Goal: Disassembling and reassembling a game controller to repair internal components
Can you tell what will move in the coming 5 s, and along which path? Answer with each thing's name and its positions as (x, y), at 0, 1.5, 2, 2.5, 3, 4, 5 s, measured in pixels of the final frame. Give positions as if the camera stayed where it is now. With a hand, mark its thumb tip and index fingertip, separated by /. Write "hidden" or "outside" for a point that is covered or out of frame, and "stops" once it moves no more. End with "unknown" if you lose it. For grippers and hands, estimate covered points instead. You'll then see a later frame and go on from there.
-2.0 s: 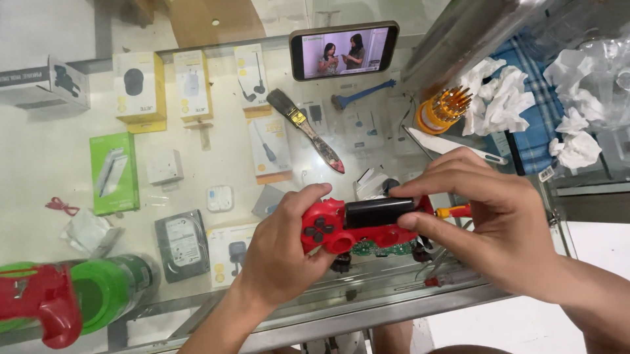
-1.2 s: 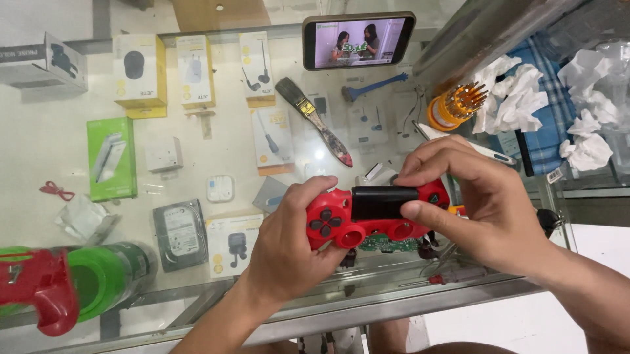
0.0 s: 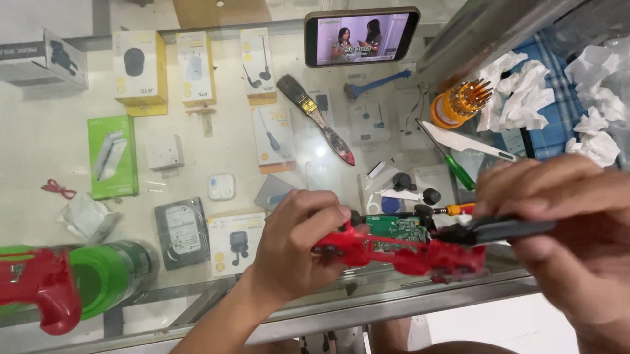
red controller front shell: (394, 256) (248, 167) (243, 167) (249, 169) (294, 181) (317, 217) (308, 213)
black controller touchpad: (497, 231) (443, 131) (429, 143) (413, 156) (396, 170) (353, 202) (338, 203)
left hand: (363, 241)/(345, 212) (295, 189)/(290, 152) (290, 188)/(286, 150) (289, 188)/(286, 154) (331, 209)/(315, 155) (348, 227)/(355, 172) (328, 216)/(332, 173)
right hand: (526, 239)/(527, 208) (456, 138)/(428, 100) (400, 98)/(394, 52) (406, 114)/(400, 67) (397, 176)/(390, 152) (356, 228)/(370, 226) (350, 231)/(365, 185)

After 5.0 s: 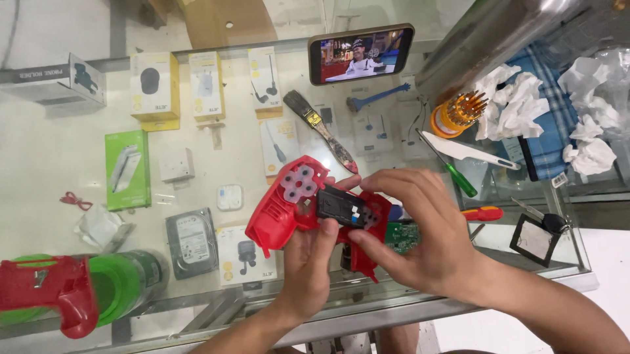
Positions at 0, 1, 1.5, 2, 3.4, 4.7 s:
red controller front shell: (313, 218) (318, 227) (324, 230) (330, 226) (336, 231) (342, 230)
black controller touchpad: (341, 207) (350, 217) (355, 216) (356, 215) (365, 226) (369, 223)
left hand: (331, 220)/(336, 180) (343, 231)/(348, 223) (343, 230)/(349, 226) (342, 220)/(348, 207) (353, 230)/(361, 229) (358, 227)/(353, 234)
right hand: (352, 234)/(366, 191) (356, 241)/(357, 204) (357, 240)/(369, 209) (375, 216)/(362, 208) (381, 234)/(372, 217) (385, 232)/(387, 220)

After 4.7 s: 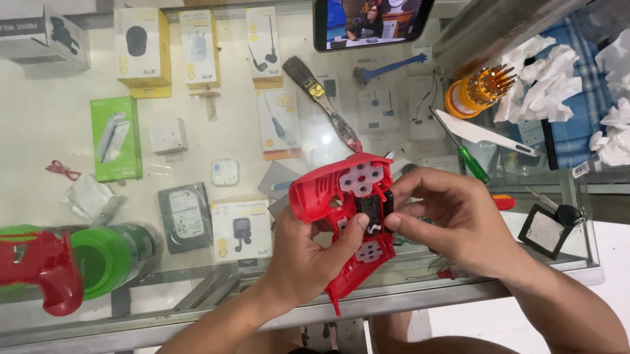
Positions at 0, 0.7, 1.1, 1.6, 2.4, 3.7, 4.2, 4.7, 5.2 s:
red controller front shell: (343, 218) (343, 218) (343, 218) (340, 216) (334, 269) (352, 275) (357, 280) (339, 229) (340, 218)
black controller touchpad: (373, 211) (372, 215) (372, 215) (370, 216) (378, 230) (384, 283) (377, 277) (365, 209) (363, 197)
left hand: (361, 216)/(355, 223) (365, 216)/(358, 231) (364, 216)/(353, 232) (362, 219)/(365, 195) (352, 273)/(359, 233) (362, 326)/(365, 333) (356, 324)/(345, 292) (350, 220)/(310, 187) (348, 203)/(320, 169)
right hand: (390, 221)/(393, 208) (388, 223)/(384, 208) (390, 221)/(382, 201) (389, 218)/(379, 187) (396, 240)/(398, 225) (396, 261)/(400, 246) (401, 261)/(390, 237) (392, 220)/(388, 202) (391, 207)/(390, 201)

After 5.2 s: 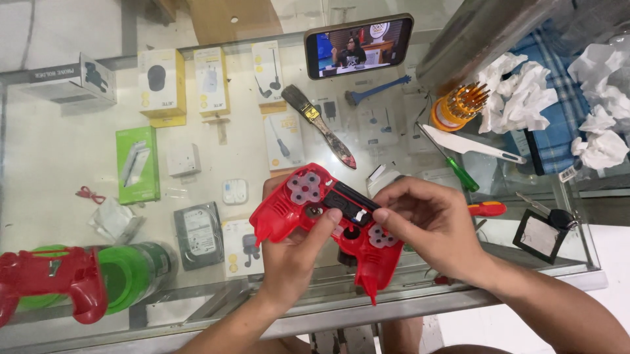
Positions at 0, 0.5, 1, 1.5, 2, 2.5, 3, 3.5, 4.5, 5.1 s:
red controller front shell: (330, 224) (320, 217) (326, 216) (360, 196) (355, 213) (358, 217) (358, 215) (358, 216) (362, 219) (363, 222)
black controller touchpad: (350, 205) (333, 193) (339, 195) (369, 174) (353, 193) (357, 198) (356, 196) (356, 198) (362, 205) (364, 207)
left hand: (336, 210)/(311, 181) (320, 200)/(290, 177) (325, 203)/(293, 180) (301, 228)/(304, 171) (330, 210)/(327, 182) (336, 207)/(333, 180) (335, 205)/(328, 185) (336, 207)/(325, 193) (347, 218)/(333, 198) (351, 220)/(335, 199)
right hand: (378, 213)/(378, 208) (372, 237)/(374, 191) (366, 222)/(374, 190) (396, 186)/(404, 163) (385, 198)/(384, 175) (378, 200)/(384, 187) (377, 199)/(382, 184) (377, 204)/(382, 186) (359, 230)/(381, 180) (357, 240)/(381, 180)

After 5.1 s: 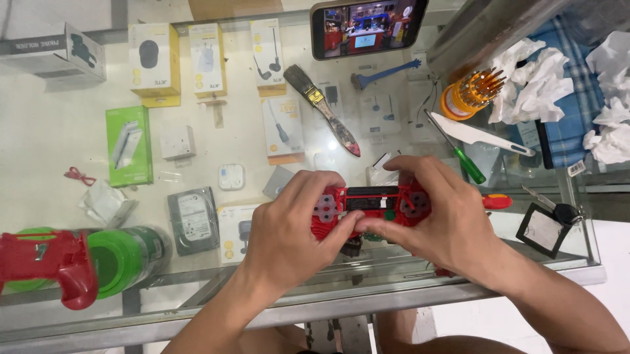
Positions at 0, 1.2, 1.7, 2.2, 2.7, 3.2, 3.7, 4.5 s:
left hand: (357, 210)/(340, 188) (376, 229)/(342, 177) (372, 228)/(342, 178) (359, 213)/(346, 176) (352, 208)/(339, 173) (345, 201)/(342, 181) (340, 197)/(335, 180) (342, 200)/(336, 193)
right hand: (362, 232)/(389, 170) (368, 218)/(389, 173) (370, 221)/(388, 172) (365, 233)/(387, 172) (373, 213)/(388, 167) (391, 206)/(386, 177) (386, 198)/(381, 177) (385, 204)/(392, 179)

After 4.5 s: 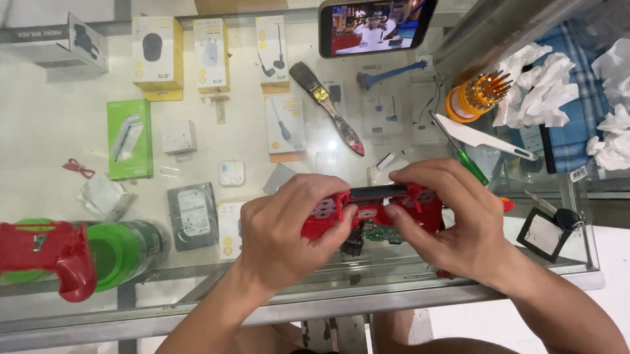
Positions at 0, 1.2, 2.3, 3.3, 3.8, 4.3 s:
red controller front shell: (370, 210) (373, 216) (365, 215) (364, 220) (360, 217) (366, 226)
black controller touchpad: (376, 194) (380, 200) (366, 193) (365, 199) (365, 196) (371, 210)
left hand: (347, 198)/(342, 191) (352, 209)/(346, 195) (345, 204)/(334, 188) (346, 208)/(335, 194) (342, 206)/(335, 194) (350, 219)/(347, 199)
right hand: (390, 204)/(398, 179) (403, 201)/(406, 185) (393, 205)/(387, 195) (394, 194)/(391, 194) (397, 195)/(390, 176) (389, 205)/(378, 197)

